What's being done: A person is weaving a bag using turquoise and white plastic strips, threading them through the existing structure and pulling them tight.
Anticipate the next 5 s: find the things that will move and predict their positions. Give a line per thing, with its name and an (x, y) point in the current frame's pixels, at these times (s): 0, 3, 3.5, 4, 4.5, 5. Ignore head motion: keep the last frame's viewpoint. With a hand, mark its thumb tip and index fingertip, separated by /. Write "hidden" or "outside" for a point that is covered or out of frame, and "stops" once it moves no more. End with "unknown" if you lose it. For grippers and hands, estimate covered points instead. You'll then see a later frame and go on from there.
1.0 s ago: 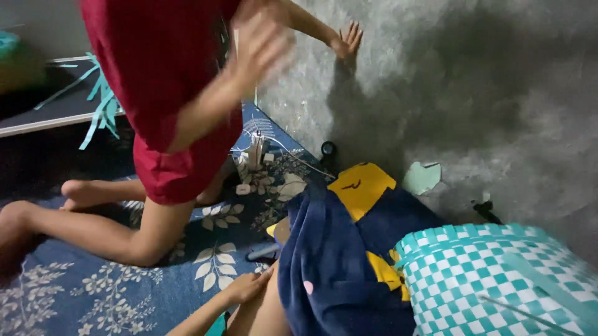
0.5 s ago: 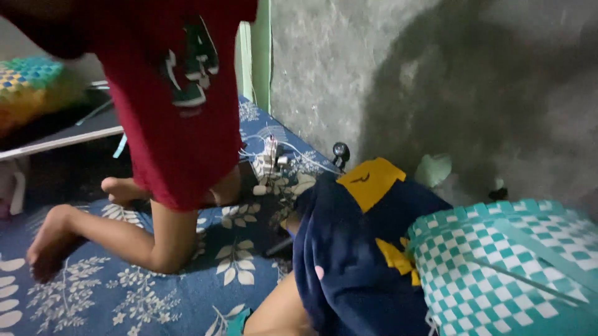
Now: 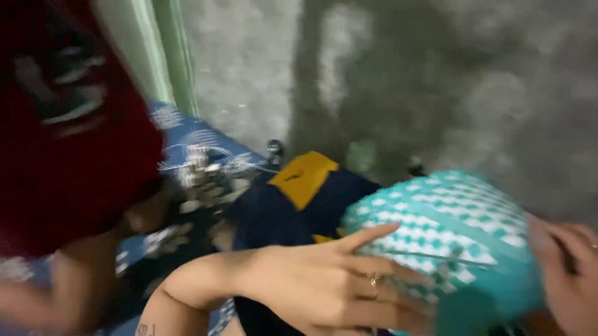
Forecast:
turquoise and white woven bag: (447, 250) (412, 240) (410, 240) (413, 240) (414, 245) (420, 241)
turquoise plastic weaving strip: (435, 258) (411, 204) (409, 203) (415, 201) (447, 207) (447, 212)
right hand: (539, 236)/(530, 224) (445, 210)/(472, 174) (444, 210)/(470, 175) (447, 211)/(472, 176) (438, 229)/(476, 181) (456, 230)/(475, 200)

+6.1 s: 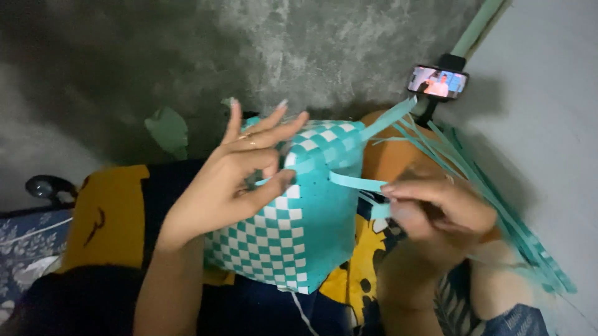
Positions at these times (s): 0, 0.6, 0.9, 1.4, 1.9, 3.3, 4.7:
turquoise and white woven bag: (282, 207) (283, 211) (285, 212) (288, 212) (291, 214) (271, 214) (262, 203)
turquoise plastic weaving strip: (363, 184) (340, 174) (333, 182) (346, 185) (337, 192) (350, 134) (337, 110)
left hand: (294, 179)/(264, 195) (298, 170)/(271, 181) (300, 169)/(276, 179) (308, 173)/(285, 182) (310, 184)/(294, 184) (276, 258)/(240, 136) (307, 159)/(264, 106)
right hand: (396, 208)/(386, 192) (324, 168)/(345, 187) (309, 178)/(334, 192) (317, 175)/(325, 176) (313, 178)/(331, 193) (269, 246)/(258, 186) (286, 193)/(299, 139)

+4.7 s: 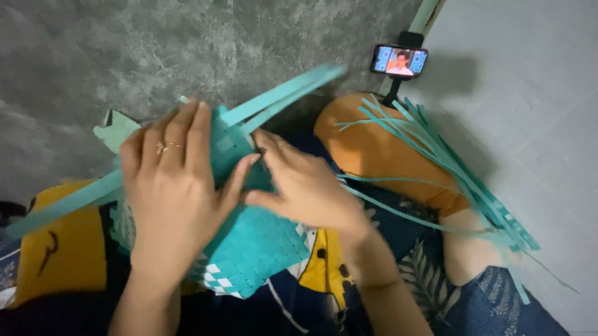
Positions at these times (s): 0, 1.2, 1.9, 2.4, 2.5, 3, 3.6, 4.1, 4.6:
turquoise and white woven bag: (220, 207) (219, 217) (224, 222) (222, 222) (223, 223) (222, 220) (218, 223) (217, 217) (203, 224)
turquoise plastic weaving strip: (285, 101) (293, 162) (277, 184) (275, 189) (276, 190) (269, 189) (267, 195) (269, 199) (269, 188)
left hand: (260, 156)/(204, 103) (250, 243)/(229, 142) (248, 242)/(239, 144) (246, 250)/(243, 153) (245, 249)/(243, 154) (236, 251)/(226, 149) (247, 246)/(236, 154) (242, 249)/(226, 154) (239, 243)/(228, 151)
right hand: (247, 193)/(256, 134) (312, 164)/(314, 182) (272, 190)/(302, 203) (272, 196)/(299, 205) (271, 196)/(300, 206) (270, 191)/(284, 197) (269, 194)/(281, 198) (276, 201)/(280, 203) (271, 186)/(272, 192)

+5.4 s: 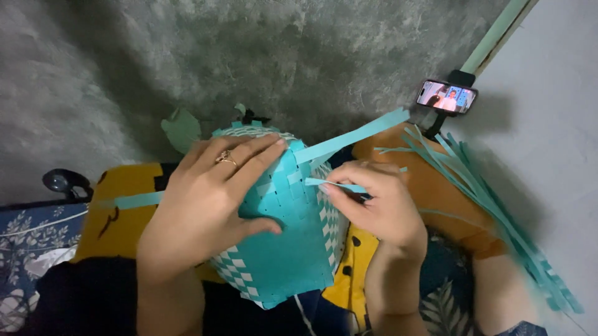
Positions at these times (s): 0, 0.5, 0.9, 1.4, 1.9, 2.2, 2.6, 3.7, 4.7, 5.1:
turquoise and white woven bag: (266, 215) (275, 213) (272, 214) (258, 212) (266, 216) (266, 217) (271, 220) (266, 221) (277, 222) (275, 220)
turquoise plastic weaving strip: (332, 185) (303, 198) (325, 180) (311, 189) (328, 200) (330, 205) (303, 220) (282, 227) (293, 220) (301, 206)
left hand: (278, 232)/(280, 142) (277, 232)/(285, 144) (278, 235)/(285, 145) (281, 233)/(284, 147) (292, 244)/(314, 162) (296, 248)/(320, 167) (300, 249)/(321, 169) (318, 234)/(329, 226) (294, 238)/(317, 155) (285, 227)/(298, 143)
right hand: (324, 187)/(324, 187) (308, 201)/(316, 214) (330, 187)/(326, 194) (316, 193)/(323, 205) (324, 205)/(335, 208) (331, 208)/(340, 214) (327, 208)/(338, 216) (320, 235)/(307, 192) (306, 227)/(307, 222) (310, 213)/(313, 215)

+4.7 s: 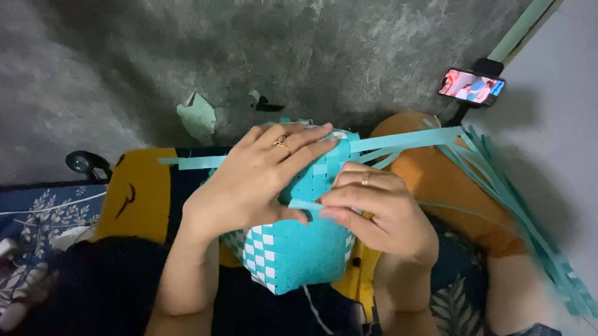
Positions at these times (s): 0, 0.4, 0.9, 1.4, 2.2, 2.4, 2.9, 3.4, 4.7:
turquoise and white woven bag: (292, 207) (289, 205) (284, 206) (282, 205) (280, 203) (277, 204) (285, 201) (289, 199) (284, 201)
turquoise plastic weaving strip: (308, 205) (316, 191) (318, 195) (316, 196) (321, 198) (317, 200) (329, 205) (333, 209) (335, 209)
left hand: (307, 224)/(334, 140) (299, 213)/(315, 128) (287, 215)/(307, 128) (284, 211)/(298, 127) (282, 212)/(297, 126) (283, 212)/(293, 124) (291, 210)/(305, 128) (293, 212)/(307, 131) (295, 213)/(308, 128)
right hand: (321, 212)/(322, 208) (325, 199)/(328, 201) (325, 205)/(330, 208) (324, 206)/(326, 205) (332, 205)/(333, 206) (328, 209)/(326, 207) (339, 214)/(341, 214) (342, 215)/(344, 215) (347, 219)/(341, 216)

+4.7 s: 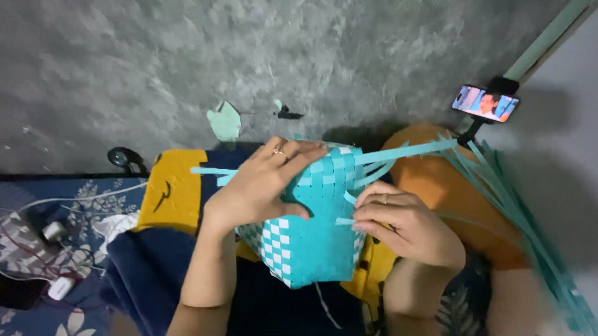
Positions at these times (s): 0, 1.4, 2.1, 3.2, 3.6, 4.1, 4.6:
turquoise plastic weaving strip: (346, 220) (345, 190) (329, 185) (342, 194) (331, 194) (336, 190) (339, 187)
left hand: (312, 220)/(327, 151) (307, 219)/(322, 150) (323, 205)/(298, 191) (314, 193)/(302, 200) (299, 192)/(283, 202) (324, 203)/(296, 190) (317, 190)/(307, 197)
right hand: (355, 229)/(351, 226) (345, 195)/(352, 199) (333, 175)/(350, 194) (333, 199)/(341, 191) (337, 203)/(345, 191) (332, 197)/(338, 188) (328, 195)/(340, 175)

